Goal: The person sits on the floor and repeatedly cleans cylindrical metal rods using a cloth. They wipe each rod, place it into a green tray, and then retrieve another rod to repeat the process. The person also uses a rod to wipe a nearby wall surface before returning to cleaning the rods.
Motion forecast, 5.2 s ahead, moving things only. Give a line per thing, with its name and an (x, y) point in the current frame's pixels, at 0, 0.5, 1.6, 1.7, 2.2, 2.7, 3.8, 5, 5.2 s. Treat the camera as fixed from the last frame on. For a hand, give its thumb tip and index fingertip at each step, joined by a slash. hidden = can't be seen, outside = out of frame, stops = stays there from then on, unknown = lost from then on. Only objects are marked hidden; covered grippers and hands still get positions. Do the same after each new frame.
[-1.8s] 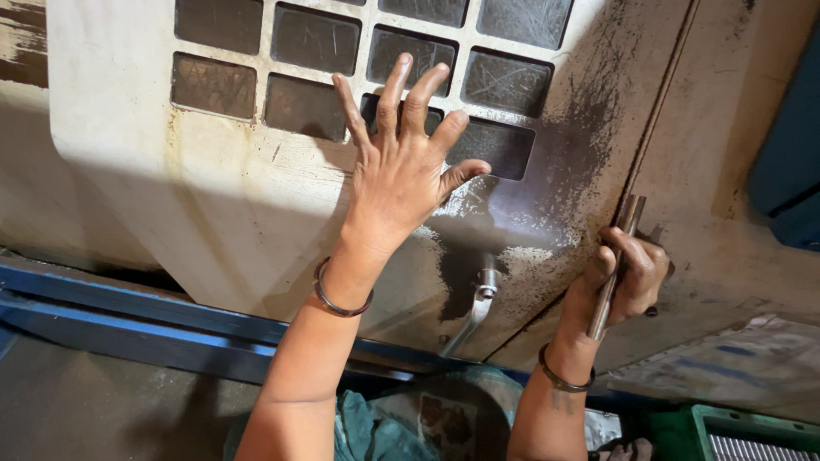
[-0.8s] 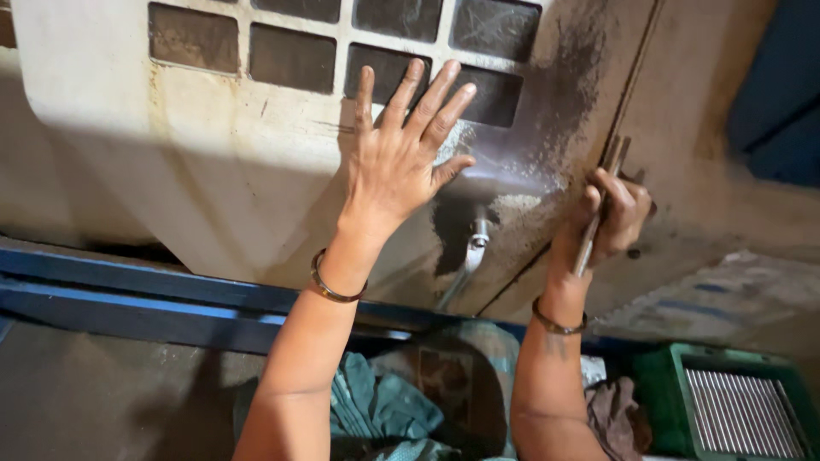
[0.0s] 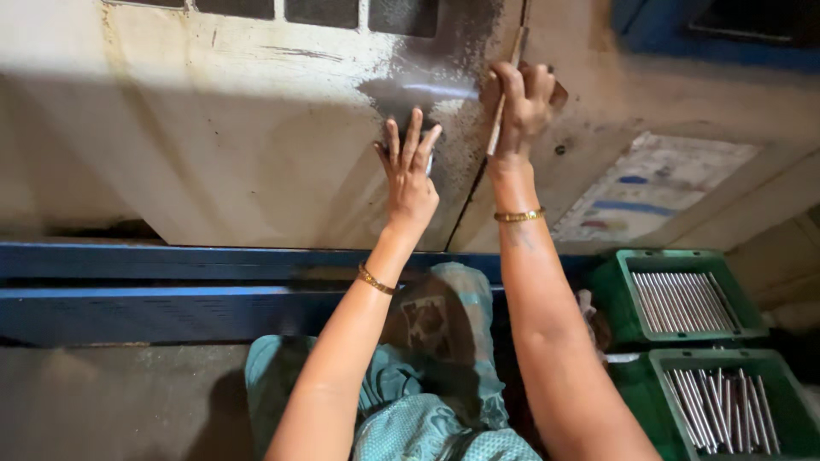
steel rod: (506, 92) (501, 90) (527, 120) (523, 134) (512, 156) (511, 156) (444, 189) (422, 196) (432, 199)
left hand: (422, 164)/(437, 126) (413, 163)/(436, 117) (423, 174)/(446, 139) (423, 175)/(447, 141) (422, 182)/(445, 151) (424, 186)/(447, 155) (416, 238)/(413, 212) (378, 247)/(386, 233) (396, 257)/(405, 245)
right hand: (489, 72)/(495, 68) (480, 78)/(486, 73) (527, 99)/(522, 86) (527, 115)/(520, 100) (517, 139)/(510, 125) (514, 143)/(507, 128) (459, 162)/(425, 199) (476, 161)/(428, 174) (445, 188)/(412, 194)

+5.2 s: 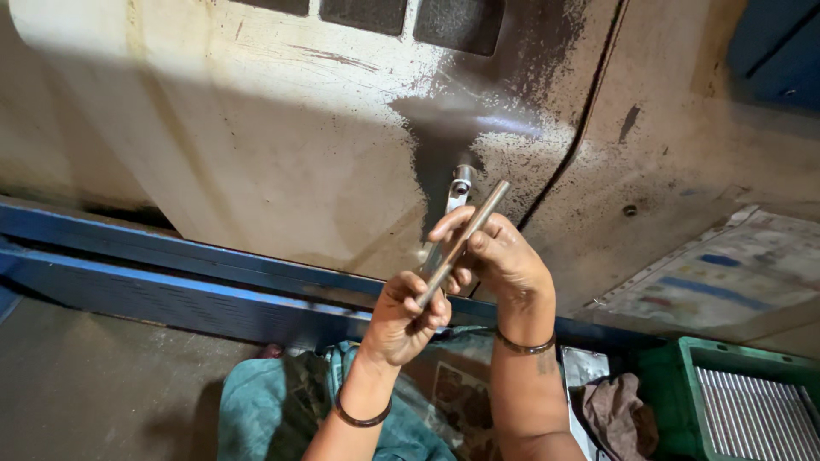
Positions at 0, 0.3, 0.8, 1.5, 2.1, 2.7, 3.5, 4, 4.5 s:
steel rod: (461, 245) (475, 261) (582, 204) (649, 226) (614, 221) (588, 221) (614, 206) (602, 212) (513, 273)
left hand: (408, 304)/(421, 291) (439, 326)/(447, 320) (452, 277)/(457, 256) (446, 221)/(467, 192) (439, 226)/(467, 195) (427, 230)/(452, 200) (434, 227)/(459, 200) (434, 226)/(436, 198) (446, 219)/(456, 197)
right hand: (477, 236)/(438, 234) (482, 244)/(450, 253) (581, 198)/(567, 178) (638, 205)/(634, 193) (585, 211)/(595, 194) (560, 213)/(572, 196) (615, 197)/(604, 187) (582, 204)/(584, 191) (513, 266)/(505, 260)

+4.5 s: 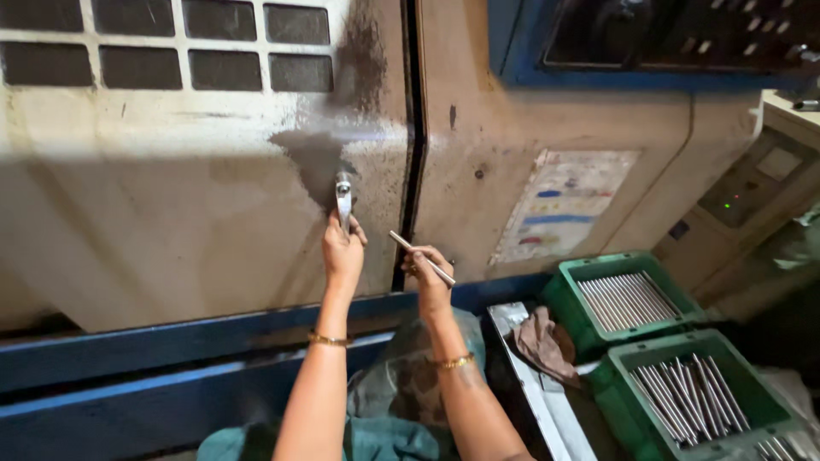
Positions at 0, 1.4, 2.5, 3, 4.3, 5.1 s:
steel rod: (422, 259) (458, 124) (242, 157) (265, 137) (227, 118) (230, 118)
steel rod: hidden hidden (234, 116) (276, 118) (245, 137) (246, 137)
sliding machine door with windows: (182, 136) outside outside outside stops
left hand: (353, 233)/(355, 212) (215, 248)/(216, 236) (105, 263)/(101, 259) stops
right hand: (419, 253)/(412, 251) (441, 119)/(448, 109) (244, 103)/(233, 97) (304, 95)/(277, 107) (215, 132)/(256, 114) (214, 135)/(257, 114)

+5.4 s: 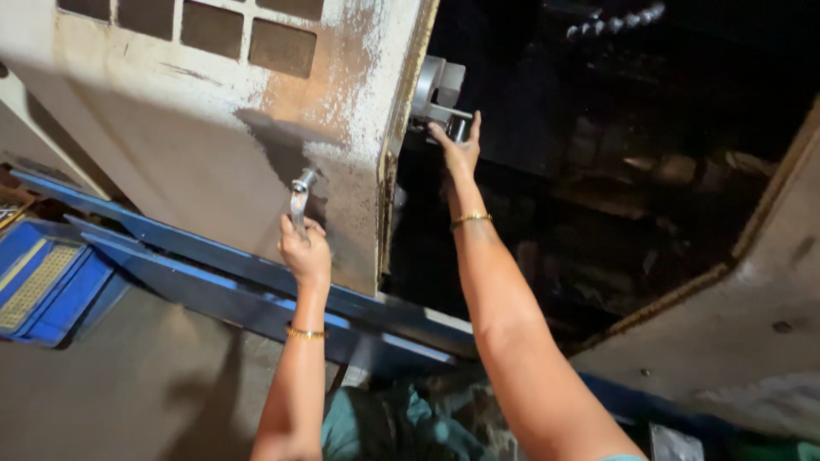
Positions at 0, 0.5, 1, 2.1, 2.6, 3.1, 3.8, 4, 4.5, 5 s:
steel rod: (459, 131) (528, 177) outside outside (610, 399) (461, 393) (397, 386) (398, 371) (412, 381) (433, 380)
sliding machine door with windows: (161, 87) (167, 86) (253, 113) (436, 164) (464, 193) stops
left hand: (306, 226)/(306, 221) (308, 223)/(302, 209) (324, 228)/(319, 216) (542, 313)/(555, 308) (546, 385)/(540, 348) (452, 418)/(453, 407) (411, 407)/(415, 397) (417, 399)/(419, 389) (434, 407)/(438, 395) outside/(455, 433)
right hand: (428, 120)/(483, 101) (523, 188)/(525, 151) outside (786, 452)/(796, 409) (603, 400)/(622, 367) (467, 382)/(479, 338) (384, 345)/(395, 315) (406, 358)/(397, 321) (418, 376)/(418, 333) outside

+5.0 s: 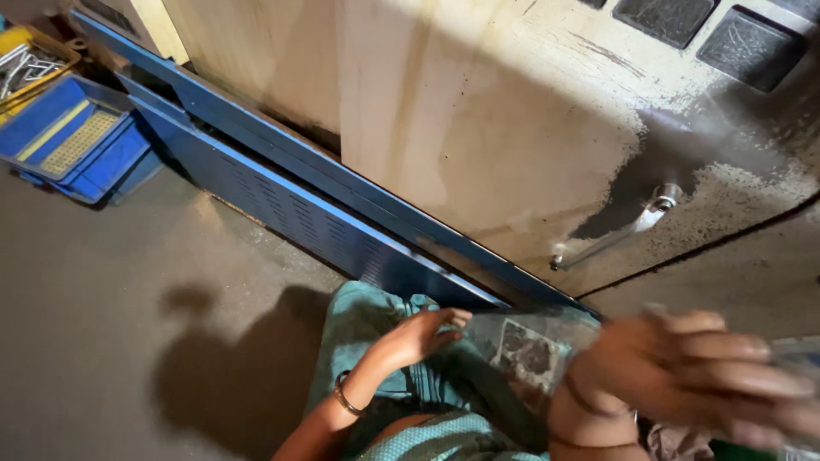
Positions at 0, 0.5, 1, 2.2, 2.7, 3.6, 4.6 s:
steel rod: (456, 269) (472, 275) (496, 319) (602, 373) outside outside (631, 368)
small flat metal gauge: outside outside outside hidden hidden (660, 454) (597, 364)
left hand: (456, 337)/(467, 317) (455, 295)/(451, 281) (528, 331)/(507, 303) (611, 361)/(617, 364) (657, 452)/(666, 456) (658, 449)/(667, 452) (604, 355)/(620, 362)
right hand: (647, 347)/(652, 331) (466, 282)/(465, 279) (482, 315)/(479, 305) (597, 381)/(597, 369) outside outside (618, 377)/(624, 365)

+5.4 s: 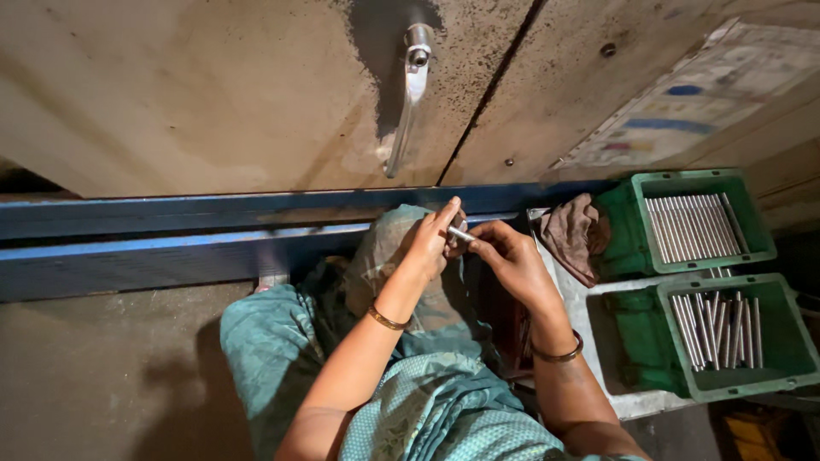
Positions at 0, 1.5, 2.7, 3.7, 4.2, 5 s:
steel rod: (466, 237) (589, 235) (674, 219) hidden hidden hidden
pinkish-brown cloth: (573, 233) (573, 233) (573, 233) (601, 210) (486, 223) (332, 246)
small flat metal gauge: (455, 238) (549, 260) hidden hidden (566, 286) (566, 286)
left hand: (454, 200)/(457, 225) (545, 231)/(551, 247) (598, 271)/(635, 248) (591, 231)/(595, 206) (460, 288)/(470, 263) (257, 260)/(251, 261)
right hand: (474, 245)/(473, 239) (567, 246)/(583, 249) (669, 223)/(675, 210) (684, 225)/(707, 208) (516, 207)/(503, 210) (386, 215)/(358, 206)

